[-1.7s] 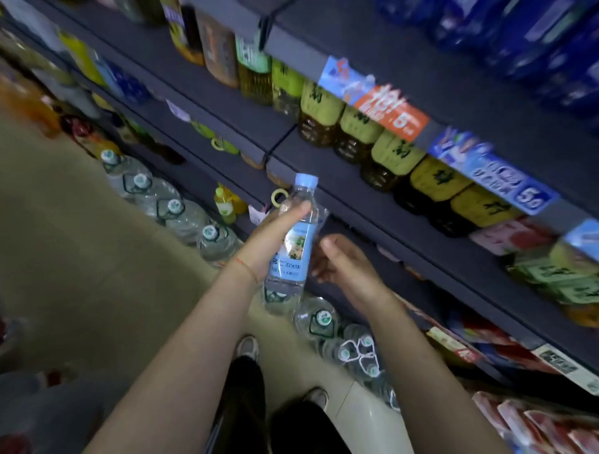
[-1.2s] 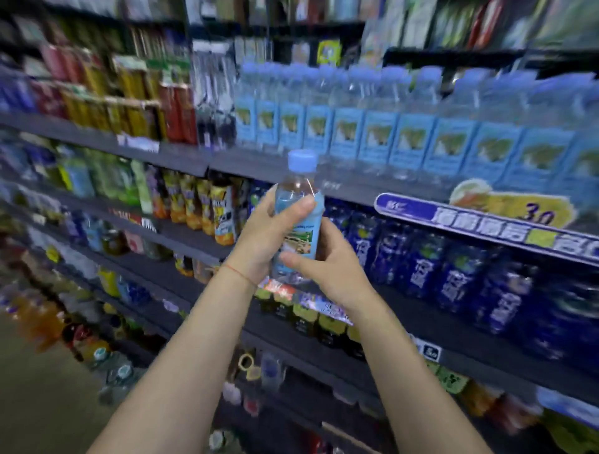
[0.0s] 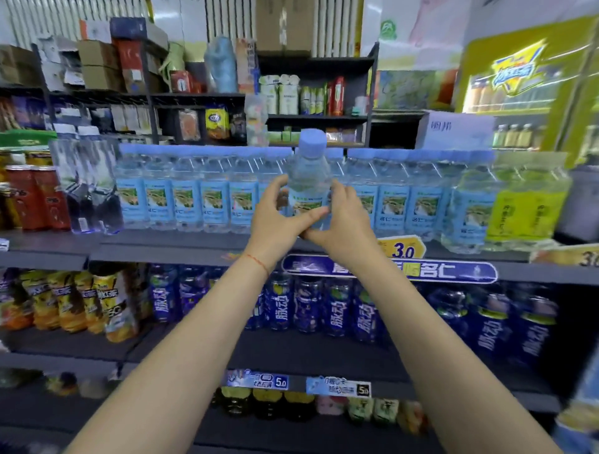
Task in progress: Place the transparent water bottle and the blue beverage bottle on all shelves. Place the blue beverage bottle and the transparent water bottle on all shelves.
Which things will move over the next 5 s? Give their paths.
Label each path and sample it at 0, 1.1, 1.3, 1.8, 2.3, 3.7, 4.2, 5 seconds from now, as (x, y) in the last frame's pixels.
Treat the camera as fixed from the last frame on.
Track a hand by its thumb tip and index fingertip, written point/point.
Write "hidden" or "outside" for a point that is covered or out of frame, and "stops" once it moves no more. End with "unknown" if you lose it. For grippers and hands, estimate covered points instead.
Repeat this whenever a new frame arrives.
clear water bottle with light blue label: (310, 183) (451, 199) (450, 199) (472, 200) hidden hidden hidden hidden
left hand: (327, 206)/(302, 180) (472, 211)/(418, 185) (471, 211)/(418, 185) (437, 270)/(437, 284) (371, 385)/(380, 390) outside outside outside
right hand: (297, 228)/(323, 184) (475, 222)/(497, 204) (474, 222)/(496, 204) (458, 285)/(455, 288) (416, 395)/(407, 391) outside outside outside

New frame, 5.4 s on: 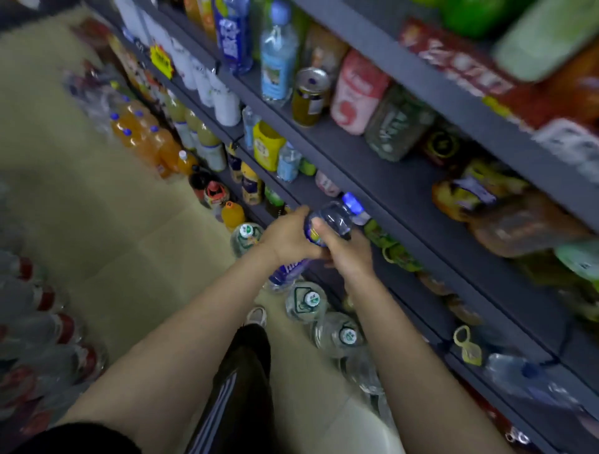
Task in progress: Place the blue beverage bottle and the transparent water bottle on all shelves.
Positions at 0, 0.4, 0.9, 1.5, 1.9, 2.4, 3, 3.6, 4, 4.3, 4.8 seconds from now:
dark blue beverage bottle: (311, 243) outside hidden hidden outside outside stops
clear water bottle with light blue label: (289, 162) (289, 162) (289, 162) (289, 162) (289, 162) (289, 162) (289, 162) (289, 162) (289, 162) (289, 163) (276, 189)

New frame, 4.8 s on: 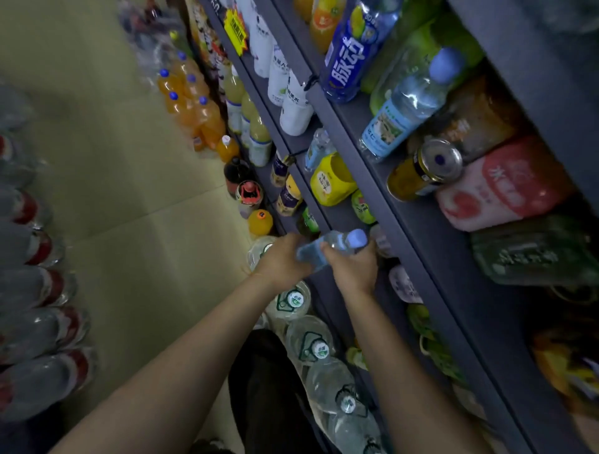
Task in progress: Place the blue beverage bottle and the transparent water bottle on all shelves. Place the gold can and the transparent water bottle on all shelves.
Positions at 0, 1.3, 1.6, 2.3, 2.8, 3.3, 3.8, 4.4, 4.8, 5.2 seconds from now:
gold can: (424, 169) (424, 169) (424, 169) (424, 169) (424, 169) (424, 169) (424, 169) (424, 169) (427, 176) (409, 182)

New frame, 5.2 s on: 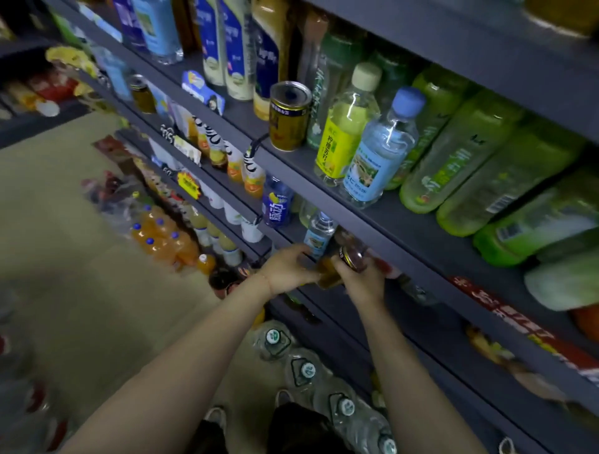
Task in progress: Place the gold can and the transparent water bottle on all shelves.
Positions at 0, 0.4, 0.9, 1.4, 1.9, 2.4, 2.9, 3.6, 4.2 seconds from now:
gold can: (341, 265) (307, 237) outside hidden outside hidden hidden hidden hidden
clear water bottle with light blue label: (379, 150) (379, 150) (379, 150) (379, 150) (379, 150) (379, 150) (379, 150) (328, 159) (504, 335)
left hand: (322, 274)/(314, 252) (315, 232)/(319, 228) unknown
right hand: (332, 259)/(343, 258) (353, 225)/(320, 247) unknown

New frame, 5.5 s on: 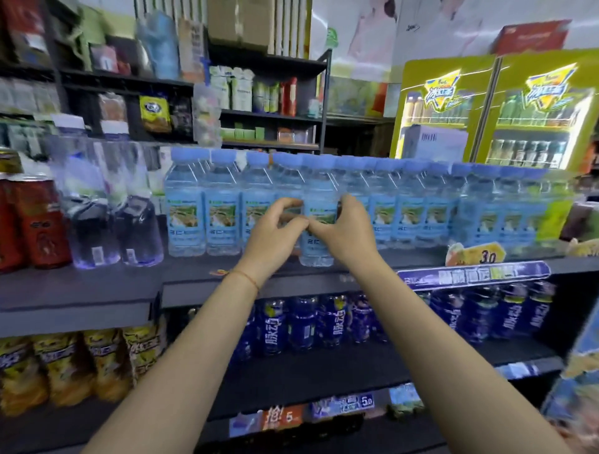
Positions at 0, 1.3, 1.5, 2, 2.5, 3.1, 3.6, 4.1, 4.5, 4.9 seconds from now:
clear water bottle with light blue label: (319, 211) (454, 209) stops
clear water bottle with light blue label: outside outside outside outside outside outside outside outside outside (113, 302)
left hand: (304, 216)/(306, 201) (393, 280)/(399, 284) (286, 419)/(290, 425) outside outside outside outside outside outside (126, 348)/(118, 267)
right hand: (304, 216)/(330, 217) (408, 279)/(411, 290) (296, 411)/(314, 427) outside outside outside outside outside outside (102, 372)/(115, 336)

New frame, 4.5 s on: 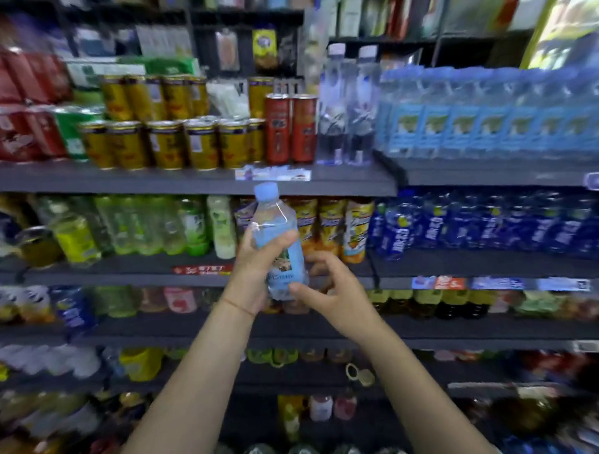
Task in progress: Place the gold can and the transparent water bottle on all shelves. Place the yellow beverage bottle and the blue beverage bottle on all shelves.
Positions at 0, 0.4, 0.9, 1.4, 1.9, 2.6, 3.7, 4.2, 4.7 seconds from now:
clear water bottle with light blue label: (279, 243) (441, 157) (531, 111) outside outside hidden hidden hidden hidden
yellow beverage bottle: (74, 234) (74, 234) (74, 234) (74, 234) (74, 234) (74, 234) (74, 234) (55, 252) (151, 284)
left hand: (293, 236)/(284, 220) (458, 179)/(436, 139) (541, 130)/(530, 104) outside/(596, 121) outside (337, 356)/(341, 355) (33, 277)/(35, 268) (43, 246)/(49, 247) (136, 259)/(168, 272)
right hand: (290, 286)/(300, 263) (423, 199)/(446, 175) (511, 142)/(517, 124) outside outside (380, 333)/(376, 341) (63, 243)/(92, 224) (35, 249)/(48, 245) (178, 277)/(173, 287)

